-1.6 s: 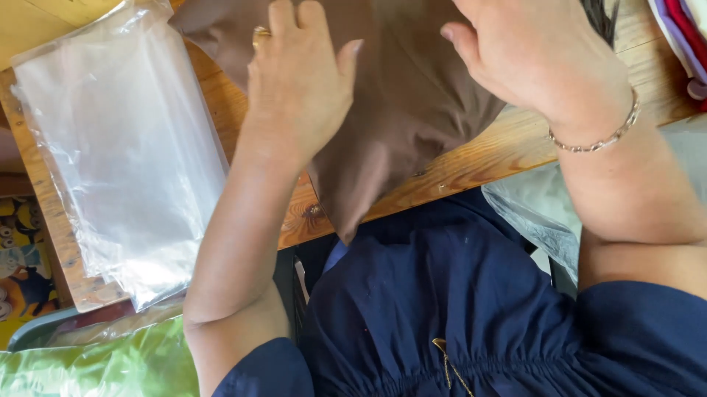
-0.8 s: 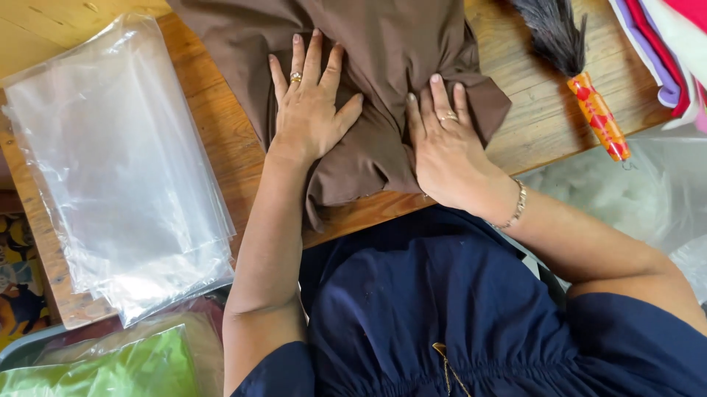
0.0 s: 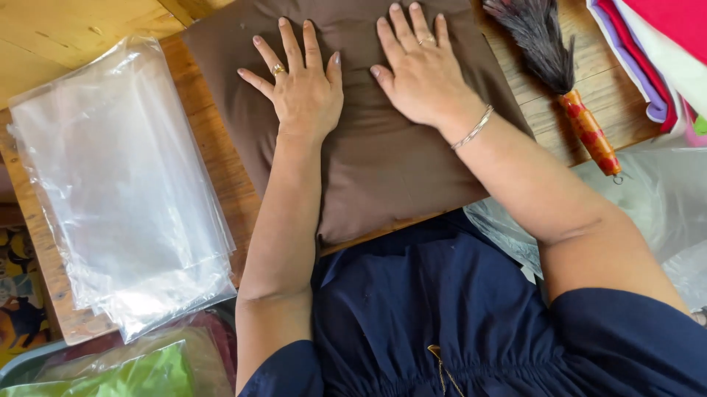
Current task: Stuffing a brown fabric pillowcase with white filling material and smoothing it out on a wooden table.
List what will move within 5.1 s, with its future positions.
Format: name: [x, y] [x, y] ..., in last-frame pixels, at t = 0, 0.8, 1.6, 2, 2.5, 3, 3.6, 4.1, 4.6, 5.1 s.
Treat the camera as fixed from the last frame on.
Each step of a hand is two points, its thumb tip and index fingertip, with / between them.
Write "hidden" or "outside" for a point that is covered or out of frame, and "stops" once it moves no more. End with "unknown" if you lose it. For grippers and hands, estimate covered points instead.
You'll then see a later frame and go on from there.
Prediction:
brown stuffed pillow: [359, 110] [353, 102] [351, 105] [354, 97] [354, 93] [352, 71] [354, 77] [378, 72] [359, 78] [351, 83]
left hand: [335, 54]/[306, 26] [328, 74]/[294, 17] [311, 65]/[289, 22] [281, 46]/[285, 29] [359, 222]/[338, 177] [316, 173]/[327, 133] [321, 168]/[334, 148] [324, 165]/[327, 149] [345, 176]/[323, 145] [335, 176]/[320, 177]
right hand: [371, 71]/[378, 26] [381, 64]/[377, 52] [342, 66]/[344, 25] [333, 176]/[343, 155] [386, 157]/[389, 152] [424, 157]/[422, 92] [399, 196]/[376, 130] [357, 163]/[363, 154] [423, 138]/[424, 90] [440, 90]/[445, 81]

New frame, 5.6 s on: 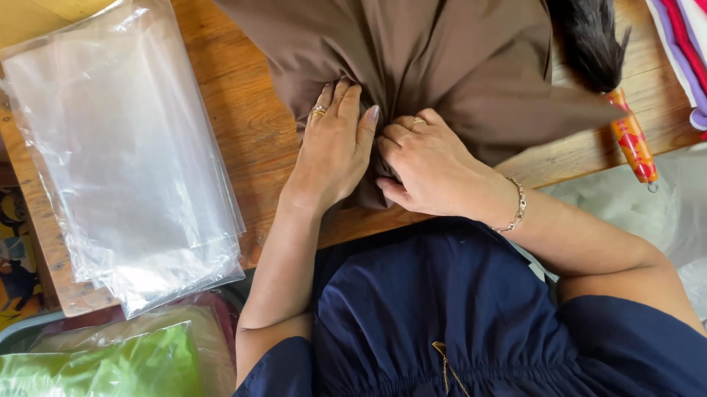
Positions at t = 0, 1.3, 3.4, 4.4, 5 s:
brown stuffed pillow: [398, 55] [380, 88] [386, 69] [383, 63] [376, 45]
left hand: [375, 111]/[361, 88] [361, 1]/outside [378, 35]/outside [404, 49]/[385, 33] [435, 156]/[421, 111]
right hand: [383, 181]/[386, 143] [371, 53]/outside [408, 38]/outside [419, 134]/[417, 91] [463, 124]/[469, 104]

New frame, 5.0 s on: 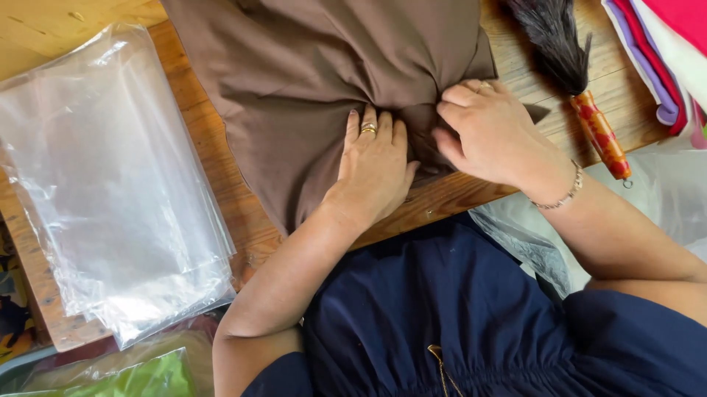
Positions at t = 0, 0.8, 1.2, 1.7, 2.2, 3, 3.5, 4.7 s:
brown stuffed pillow: [348, 66] [350, 85] [359, 87] [358, 109] [361, 109] [357, 115] stops
left hand: [415, 167]/[398, 125] [364, 109]/[359, 126] [360, 83]/[356, 106] [347, 83]/[330, 93] [399, 110]/[350, 55] [388, 51]/[364, 13] [366, 48]/[330, 2] [381, 59]/outside
right hand: [438, 135]/[442, 115] [372, 181]/[382, 158] [374, 180]/[372, 148] [378, 198]/[407, 185] [409, 121]/[412, 74] [404, 96]/[399, 45] [407, 118]/[391, 77] [377, 40]/[349, 27]

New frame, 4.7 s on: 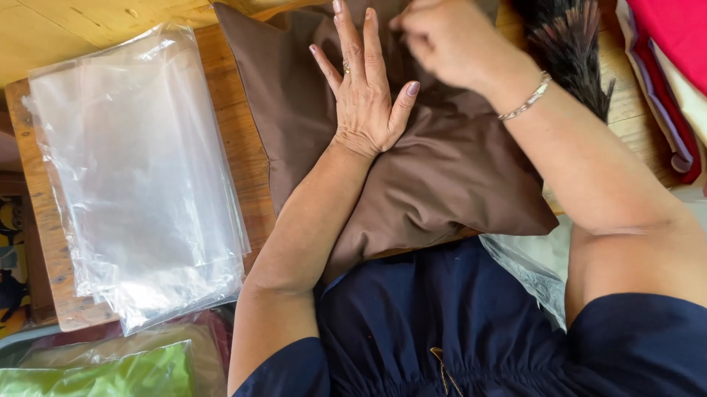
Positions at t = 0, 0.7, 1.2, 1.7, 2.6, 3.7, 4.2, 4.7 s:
brown stuffed pillow: [387, 132] [389, 129] [399, 130] [384, 129] [409, 121] [384, 99] [389, 108] [385, 110]
left hand: [419, 80]/[368, 16] [418, 71]/[395, 29] [409, 77]/[396, 46] [413, 81]/[402, 51] [357, 68]/[344, 23] [446, 201]/[452, 159] [427, 235]/[402, 188] [388, 218]/[405, 167]
right hand: [413, 61]/[387, 46] [434, 51]/[442, 12] [435, 43]/[458, 16] [418, 134]/[434, 116] [462, 84]/[477, 44] [476, 209]/[475, 174] [513, 193]/[496, 164] [510, 190]/[492, 171]

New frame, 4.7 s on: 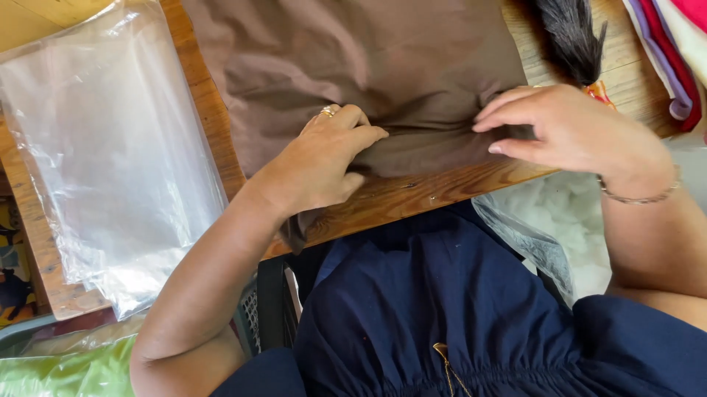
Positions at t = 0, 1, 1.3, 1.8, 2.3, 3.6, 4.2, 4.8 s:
brown stuffed pillow: [359, 66] [346, 71] [353, 67] [361, 74] [370, 60] [370, 58] [370, 92] [361, 81]
left hand: [369, 183]/[385, 128] [405, 165]/[397, 115] [367, 167]/[373, 119] [360, 133]/[338, 100] [367, 123]/[366, 105] [368, 142]/[356, 112] [391, 60]/[358, 9] [380, 59]/[360, 1]
right hand: [495, 145]/[475, 126] [412, 109]/[399, 75] [410, 144]/[402, 90] [466, 87]/[451, 57] [451, 98]/[449, 75] [441, 144]/[431, 113] [411, 113]/[402, 48] [399, 79]/[402, 16]

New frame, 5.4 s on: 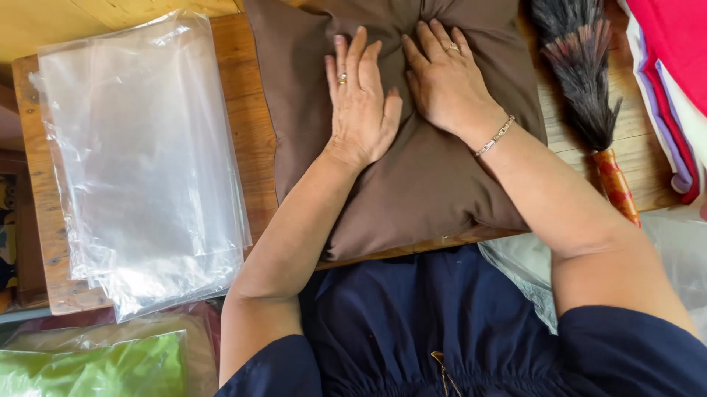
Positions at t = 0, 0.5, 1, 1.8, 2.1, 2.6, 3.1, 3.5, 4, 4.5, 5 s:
brown stuffed pillow: [398, 116] [409, 123] [424, 95] [410, 79] [418, 79] [423, 88] [422, 88] [422, 91] [406, 111] [403, 107] [403, 105]
left hand: [394, 95]/[378, 46] [357, 77]/[343, 56] [360, 54]/[339, 0] [411, 175]/[408, 144] [418, 157]/[395, 160] [437, 145]/[424, 103] [429, 143]/[414, 92] [428, 149]/[405, 101] [417, 189]/[397, 151] [411, 83]/[377, 39] [412, 86]/[383, 53]
right hand: [411, 74]/[406, 37] [441, 59]/[481, 6] [478, 62]/[505, 9] [447, 159]/[449, 152] [480, 141]/[493, 151] [421, 145]/[414, 117] [458, 102]/[452, 73] [430, 103]/[430, 74] [431, 108]/[440, 96] [438, 105]/[455, 44] [446, 123]/[445, 110]

